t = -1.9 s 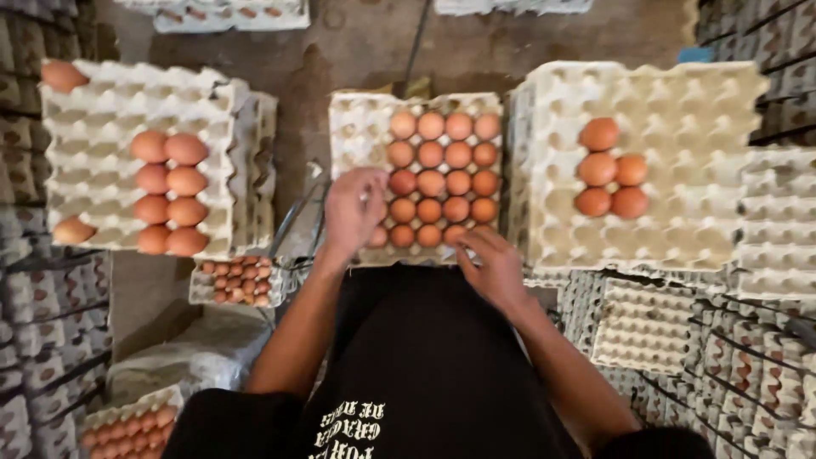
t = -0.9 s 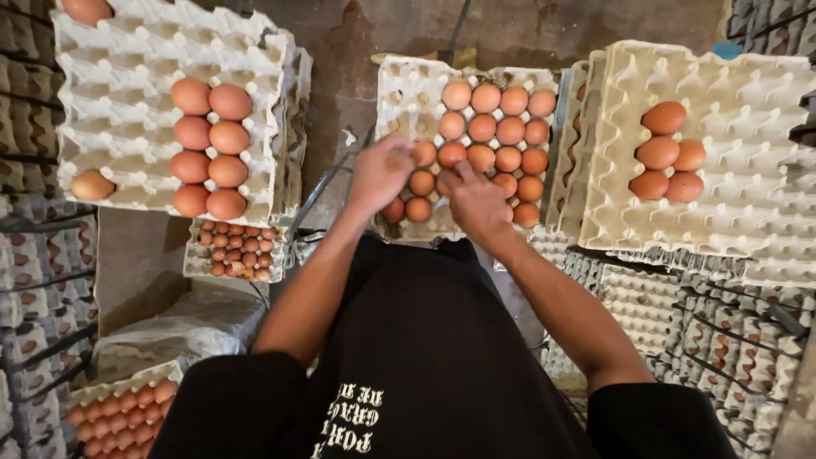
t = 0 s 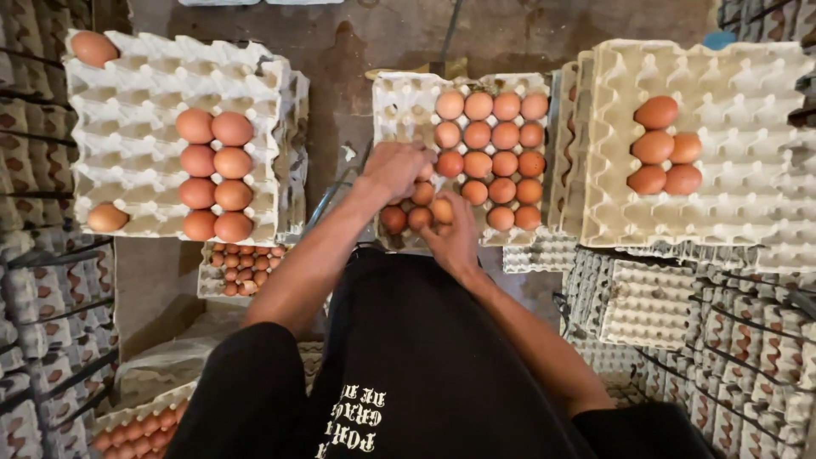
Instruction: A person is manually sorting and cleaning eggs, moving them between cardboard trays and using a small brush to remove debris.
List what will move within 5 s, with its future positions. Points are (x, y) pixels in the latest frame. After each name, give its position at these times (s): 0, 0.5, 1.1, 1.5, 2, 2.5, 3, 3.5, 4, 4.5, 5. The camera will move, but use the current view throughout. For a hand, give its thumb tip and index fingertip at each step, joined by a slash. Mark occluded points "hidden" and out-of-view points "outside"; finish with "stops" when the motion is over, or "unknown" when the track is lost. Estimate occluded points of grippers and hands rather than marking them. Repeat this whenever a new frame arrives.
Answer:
pale egg with dark spot: (426, 166) (428, 161) (426, 181) (409, 180) (474, 208) (560, 228) (659, 230) (773, 242) (757, 239) (571, 211) (393, 218)
reddish-brown egg: (449, 163) (449, 163) (455, 169) (460, 174) (659, 218) (654, 210) stops
brown egg: (441, 210) (439, 208) (453, 155) (486, 161) (698, 219) (685, 209) stops
brown egg: hidden hidden hidden hidden (685, 243) (702, 225) (718, 208) stops
brown egg: hidden hidden hidden (387, 206) (447, 225) (527, 243) (606, 244) (637, 210) (628, 210) (619, 209) (619, 209)
brown egg: (422, 193) (415, 176) (407, 155) (379, 173) (459, 189) (548, 204) (624, 204) (624, 195) (624, 187) (624, 178) (624, 178)
left hand: (422, 179)/(423, 169) (428, 176)/(439, 148) (430, 179)/(416, 141) (397, 167)/(388, 158) (464, 186)/(463, 175) (559, 203)/(553, 190) (639, 208)/(630, 185) (642, 227)/(645, 199) (664, 191)/(673, 170) (583, 235)/(578, 188) (403, 230)/(383, 195)
right hand: (418, 226)/(437, 192) (422, 219)/(433, 193) (456, 178)/(438, 150) (463, 182)/(480, 137) (647, 222)/(705, 197) (689, 211)/(711, 190) (667, 257)/(688, 206) (759, 245)/(792, 226) (746, 241)/(779, 219) (559, 231)/(574, 185) (396, 232)/(388, 195)

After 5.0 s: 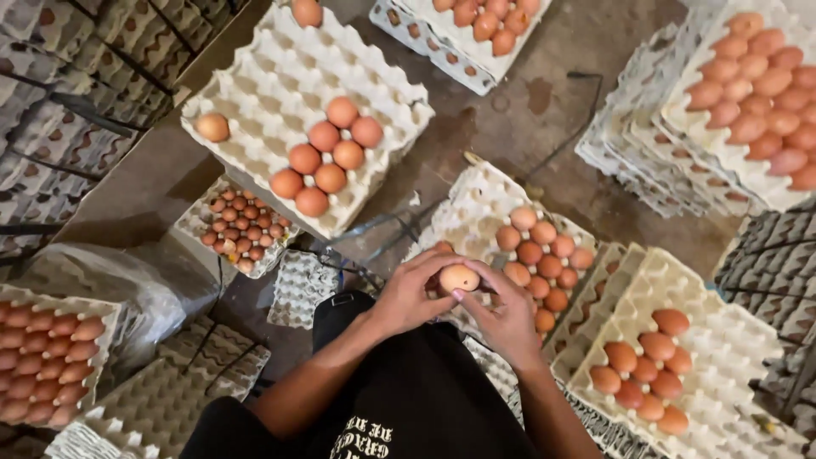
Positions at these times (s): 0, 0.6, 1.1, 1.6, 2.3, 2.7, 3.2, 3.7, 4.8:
pale egg with dark spot: (459, 279) (525, 33) outside hidden hidden hidden hidden hidden hidden
light tan egg: (212, 126) (212, 126) (212, 126) (212, 126) (223, 124) (284, 139) (636, 328) (634, 322) (626, 327)
brown egg: (306, 10) (306, 10) (306, 10) (306, 10) (407, 45) (507, 293) (707, 398) (695, 364) (694, 370)
left hand: (463, 293)/(465, 257) (285, 126)/(283, 108) (295, 121)/(295, 115) (289, 113)/(292, 108) (231, 120)/(217, 108) (271, 113)/(276, 98) (646, 342)/(664, 320) (641, 339)/(656, 327) (507, 300)/(511, 288)
right hand: (453, 291)/(465, 259) (514, 47)/(533, 15) outside outside (419, 37)/(405, 42) (520, 283)/(499, 280) (710, 396)/(713, 383) (681, 363)/(707, 360) (546, 357)/(538, 347)

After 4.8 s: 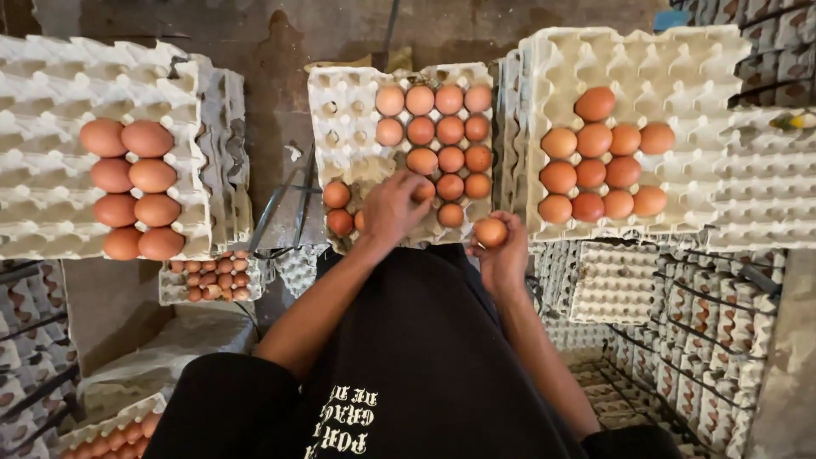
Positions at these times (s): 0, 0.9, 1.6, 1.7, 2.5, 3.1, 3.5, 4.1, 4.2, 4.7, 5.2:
light brown egg: (389, 131) hidden (400, 88) (401, 88) (568, 108) (595, 112) (559, 112) stops
brown egg: (389, 99) (390, 105) (417, 103) (417, 104) (529, 88) (629, 74) (592, 76) stops
pinkish-brown egg: (478, 98) (475, 105) (454, 84) (464, 81) (646, 82) (634, 78) (628, 76) stops
brown egg: (449, 98) (449, 98) (445, 101) (451, 99) (636, 104) (625, 110) stops
brown egg: (490, 232) hidden hidden hidden hidden (678, 67) (670, 84) (657, 111) stops
left hand: (429, 199)/(424, 186) (378, 99)/(386, 90) (430, 113)/(410, 79) (431, 113)/(411, 78) (579, 122)/(582, 88) (602, 82)/(648, 44) (410, 91)/(413, 84) (410, 131)/(407, 122) (395, 129)/(393, 120) (379, 160)/(384, 149) (385, 157)/(389, 147)
right hand: (505, 222)/(493, 218) (474, 133)/(476, 123) (439, 110)/(449, 70) (447, 105)/(463, 61) (631, 106)/(638, 68) (677, 79)/(669, 39) (658, 115)/(656, 93) (438, 155)/(438, 137) (442, 143)/(440, 123) (469, 132)/(472, 120) (469, 163)/(470, 136)

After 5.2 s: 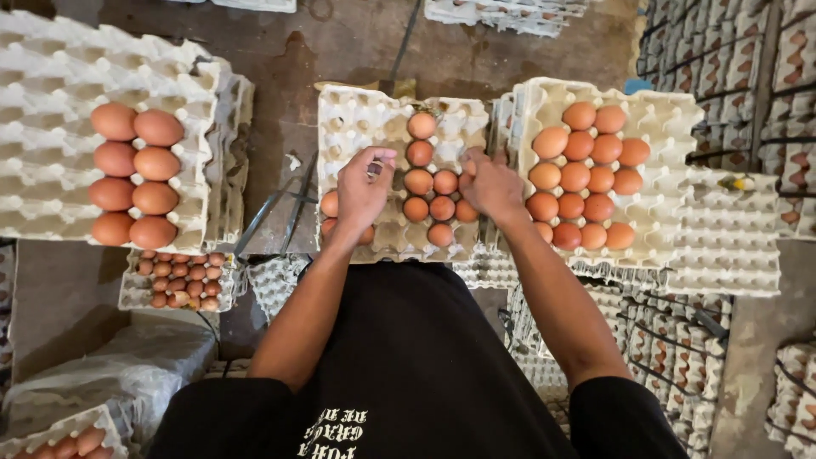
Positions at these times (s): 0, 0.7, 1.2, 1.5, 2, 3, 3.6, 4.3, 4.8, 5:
brown egg: hidden hidden (496, 187) (539, 138) (552, 113) stops
brown egg: hidden hidden hidden (668, 139) (636, 123) stops
left hand: (391, 164)/(395, 155) (470, 222)/(476, 213) (498, 186)/(503, 168) (545, 122)/(543, 115) (554, 121)/(569, 105) (402, 143)/(396, 111) (402, 140)/(395, 107) (287, 172)/(284, 158) (305, 214)/(303, 202) (303, 217)/(302, 204)
right hand: (465, 181)/(467, 157) (542, 193)/(549, 179) (621, 205)/(631, 193) (670, 149)/(681, 120) (683, 143)/(680, 132) (411, 134)/(418, 119) (409, 133)/(428, 131) (356, 252)/(351, 225) (368, 244)/(361, 213) (388, 243)/(374, 207)

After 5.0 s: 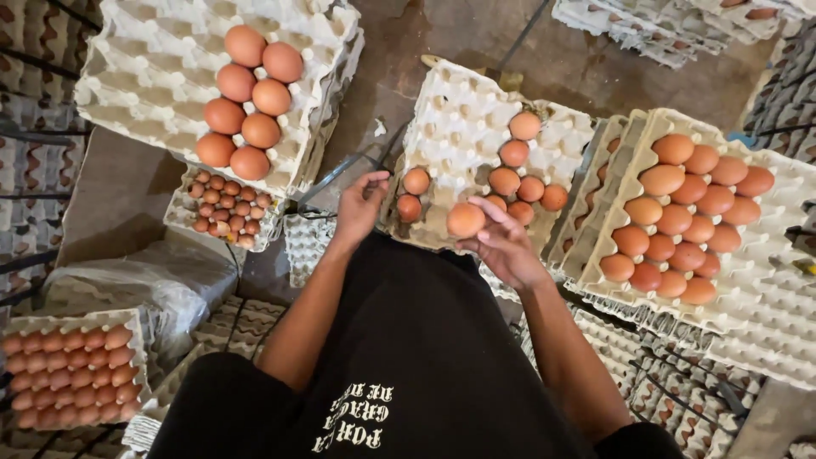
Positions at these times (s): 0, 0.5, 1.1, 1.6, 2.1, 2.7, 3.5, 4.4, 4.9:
cracked egg with yolk stain: (416, 181) (417, 181) (416, 181) (390, 177) (367, 168) (409, 183) (424, 183) (466, 176) (443, 169)
brown egg: (465, 219) (465, 207) (485, 214) (722, 312) (738, 281) stops
left hand: (384, 186)/(387, 173) (422, 191)/(423, 169) (425, 194)/(426, 171) (383, 174)/(384, 170) (370, 178)/(371, 169) (412, 197)/(405, 180) (412, 186)/(412, 172) (476, 199)/(451, 175) (441, 179)/(433, 162)
right hand: (477, 236)/(470, 197) (482, 207)/(467, 186) (508, 210)/(487, 190) (739, 326)/(761, 312) (739, 286)/(776, 283) (522, 231)/(524, 217) (427, 196)/(417, 172) (481, 184)/(478, 187) (471, 194)/(470, 176)

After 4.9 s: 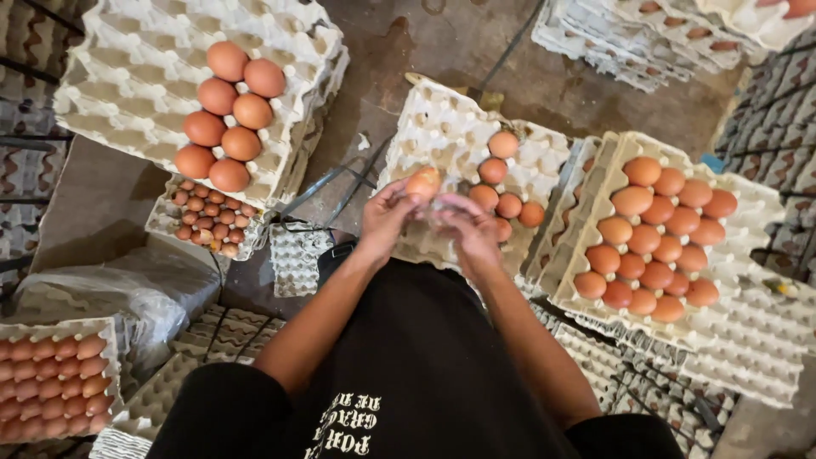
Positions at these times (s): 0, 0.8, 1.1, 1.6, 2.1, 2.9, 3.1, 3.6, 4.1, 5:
small wooden-handled brush: (464, 92) (460, 92) (487, 71) (497, 198) (431, 235) (152, 215) (157, 215) (163, 208) (182, 208) (233, 232)
cracked egg with yolk stain: (423, 185) (377, 179) (381, 181) (416, 179) (376, 200) (192, 206) (184, 204) (177, 204) (183, 206) (191, 215)
left hand: (420, 195)/(413, 178) (359, 181)/(370, 165) (374, 189)/(373, 166) (414, 193)/(404, 170) (371, 214)/(356, 194) (191, 214)/(177, 204) (183, 210)/(169, 204) (172, 209)/(160, 204) (180, 213)/(167, 208) (189, 212)/(188, 216)
right hand: (449, 210)/(449, 192) (489, 106)/(491, 95) (510, 81)/(518, 69) (497, 220)/(508, 208) (442, 259)/(452, 233) (181, 228)/(175, 213) (177, 226)/(172, 213) (183, 224)/(174, 210) (198, 225)/(195, 211) (249, 243)/(252, 235)

